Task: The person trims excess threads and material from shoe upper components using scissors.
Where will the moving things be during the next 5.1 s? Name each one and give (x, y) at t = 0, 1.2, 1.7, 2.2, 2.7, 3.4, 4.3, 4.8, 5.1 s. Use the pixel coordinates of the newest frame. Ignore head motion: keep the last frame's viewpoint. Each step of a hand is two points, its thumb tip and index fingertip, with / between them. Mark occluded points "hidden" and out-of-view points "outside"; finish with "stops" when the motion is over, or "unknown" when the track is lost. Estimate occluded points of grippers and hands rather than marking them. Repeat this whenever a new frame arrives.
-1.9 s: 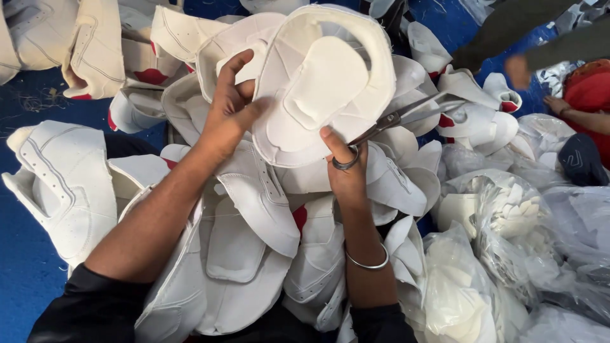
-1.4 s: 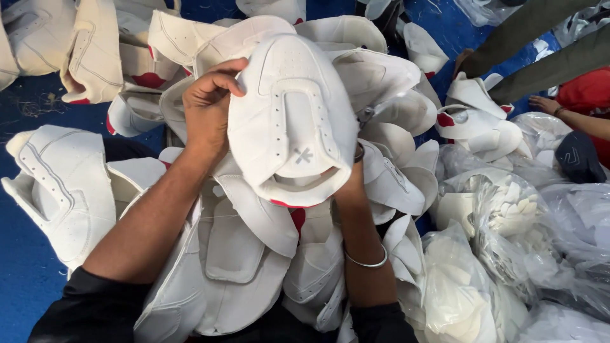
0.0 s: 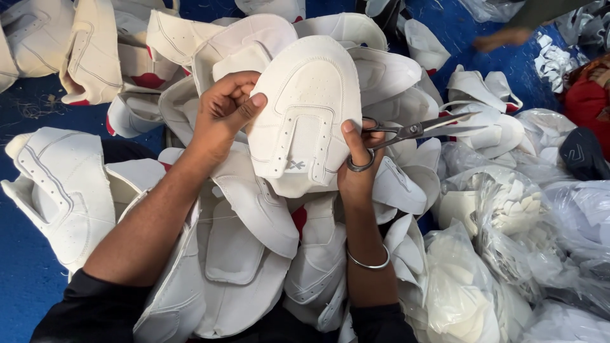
metal scissors: (408, 131) (478, 183) (559, 279) hidden hidden (319, 82) (267, 113) (305, 154) (284, 150)
white shoe upper: (305, 114) (517, 74) (566, 42) hidden hidden hidden hidden hidden hidden
white shoe upper: (381, 76) (381, 76) (381, 76) (381, 76) (381, 76) (381, 76) (233, 43) (218, 61) (218, 57)
left hand: (262, 99)/(263, 81) (244, 90)/(251, 88) (255, 90)/(261, 89) (255, 96)/(263, 95) (255, 94)/(263, 93) (258, 99)/(261, 93) (232, 87)/(254, 102) (212, 87)/(245, 90) (213, 84)/(245, 87)
right hand: (350, 126)/(357, 125) (473, 152)/(465, 144) (457, 304)/(434, 299) outside unknown

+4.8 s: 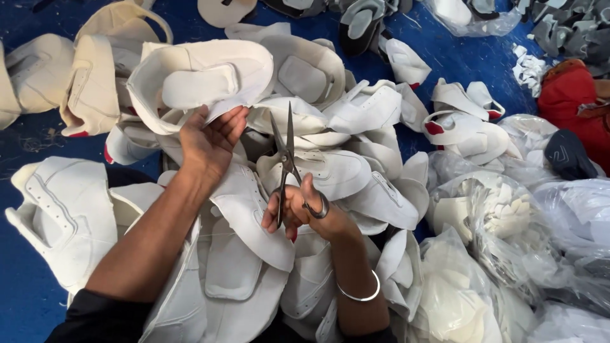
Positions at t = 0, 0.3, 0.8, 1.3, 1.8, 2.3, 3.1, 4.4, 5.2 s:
metal scissors: (289, 164) (270, 161) (278, 145) (325, 133) (360, 144) (350, 157) (337, 160) (328, 157) (325, 151)
white shoe upper: (200, 84) (200, 80) (217, 82) (218, 69) (268, 96) (288, 93) (281, 97) (276, 104) (273, 97)
left hand: (200, 108)/(232, 109) (201, 106)/(232, 106) (203, 108)/(226, 108) (205, 107)/(228, 109) (234, 118)/(230, 107) (287, 158)/(279, 122) (277, 143)/(259, 119) (269, 136)/(264, 140) (256, 124)/(256, 123)
right hand: (316, 172)/(274, 211) (290, 168)/(269, 206) (290, 158)/(274, 185) (329, 146)/(306, 166) (308, 164)/(310, 151) (294, 161)/(310, 145) (280, 170)/(291, 147) (280, 170)/(294, 146) (280, 169)/(286, 148)

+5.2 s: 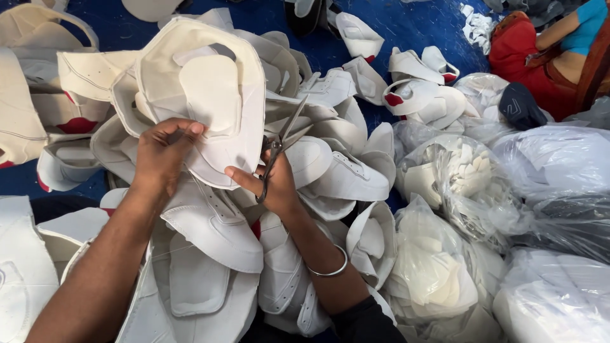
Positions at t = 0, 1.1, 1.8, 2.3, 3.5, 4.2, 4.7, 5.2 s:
metal scissors: (276, 147) (225, 159) (214, 161) (221, 159) (302, 136) (293, 144) (309, 143) (328, 128)
white shoe upper: (205, 98) (165, 78) (167, 79) (175, 78) (217, 125) (202, 98) (243, 102) (240, 115)
left hand: (199, 128)/(200, 128) (169, 114)/(171, 115) (170, 116)/(172, 117) (169, 117)/(171, 123) (186, 131)/(177, 121) (170, 124)/(182, 106) (219, 176)/(222, 135) (179, 123)/(200, 121)
right hand: (230, 173)/(235, 149) (242, 181)/(243, 203) (251, 184)/(244, 211) (246, 186)/(246, 209) (295, 147)/(275, 143) (289, 144)/(270, 143) (295, 140)/(282, 131) (299, 135)/(289, 134)

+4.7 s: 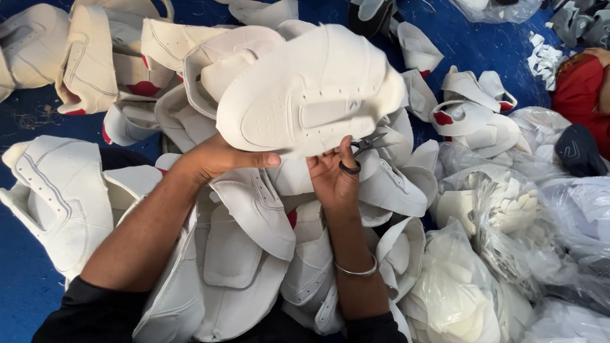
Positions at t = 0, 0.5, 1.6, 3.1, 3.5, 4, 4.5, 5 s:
metal scissors: (364, 144) (386, 133) (294, 143) (294, 146) (294, 143) (346, 125) (371, 135) (347, 117)
white shoe upper: (310, 91) (303, 103) (259, 57) (270, 69) (280, 73) (270, 64) (307, 110) (271, 141)
left hand: (276, 160)/(281, 120) (250, 101)/(262, 102) (224, 96)/(240, 75) (228, 109)/(241, 79) (232, 113)/(249, 84) (252, 119)/(257, 95) (286, 168)/(296, 163) (198, 76)/(214, 83)
right hand: (351, 138)/(338, 127) (356, 135)/(345, 132) (341, 162)/(315, 196) (344, 165)/(313, 198) (336, 173)/(314, 197) (329, 160)/(309, 158) (335, 149)/(329, 141) (326, 163)/(330, 149)

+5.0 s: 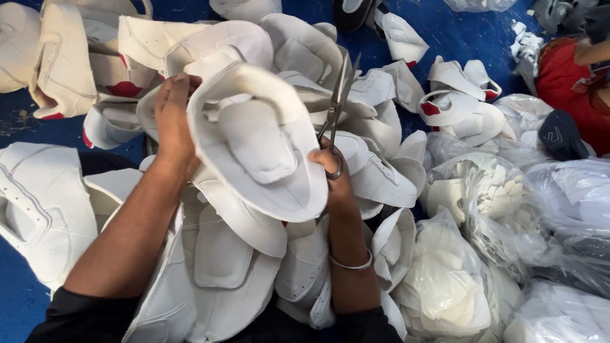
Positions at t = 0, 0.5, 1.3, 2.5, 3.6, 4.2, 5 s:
metal scissors: (334, 114) (434, 166) (414, 106) (413, 123) (274, 120) (277, 114) (323, 123)
white shoe upper: (257, 141) (463, 58) (468, 65) stops
white shoe upper: (370, 90) (370, 90) (370, 90) (309, 101) (195, 61) (188, 58) (214, 66)
white shoe upper with red heel tab: (405, 86) (405, 86) (405, 86) (375, 40) (393, 87) stops
left hand: (180, 77)/(197, 84) (253, 119)/(255, 115) (267, 151)/(262, 138) (249, 140)/(271, 122) (182, 75)/(191, 62) (174, 78)/(187, 61) (197, 95)/(210, 69)
right hand: (315, 161)/(318, 147) (399, 143)/(401, 135) (376, 94)/(394, 108) (337, 133)/(339, 125) (258, 134)/(240, 148) (288, 128)/(265, 155) (288, 130)/(279, 125)

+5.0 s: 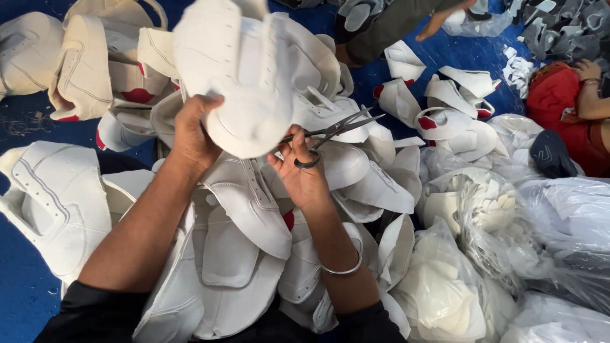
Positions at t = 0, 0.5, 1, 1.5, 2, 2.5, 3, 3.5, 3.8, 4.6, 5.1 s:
metal scissors: (332, 131) (335, 127) (338, 125) (330, 118) (328, 118) (258, 125) (266, 119) (260, 124) stops
white shoe upper: (234, 76) (250, 81) (264, 94) (237, 71) (216, 67) (177, 62) (186, 65) (176, 61) (186, 64) (185, 67) (191, 72)
left hand: (218, 103)/(227, 79) (242, 106)/(248, 90) (245, 107)/(251, 90) (246, 114)/(244, 87) (233, 100)/(227, 78) (200, 82)/(191, 64) (215, 89)/(206, 73) (202, 84)/(188, 66) (212, 92)/(189, 80) (210, 93)/(197, 76) (213, 96)/(208, 78)
right hand: (299, 137)/(290, 132) (279, 150)/(283, 132) (284, 151)/(290, 143) (279, 143)/(287, 141) (287, 132)/(288, 132) (252, 151)/(275, 152) (262, 146)/(286, 154) (253, 155)/(284, 161) (252, 156)/(284, 162) (254, 154)/(285, 161) (258, 155)/(283, 164)

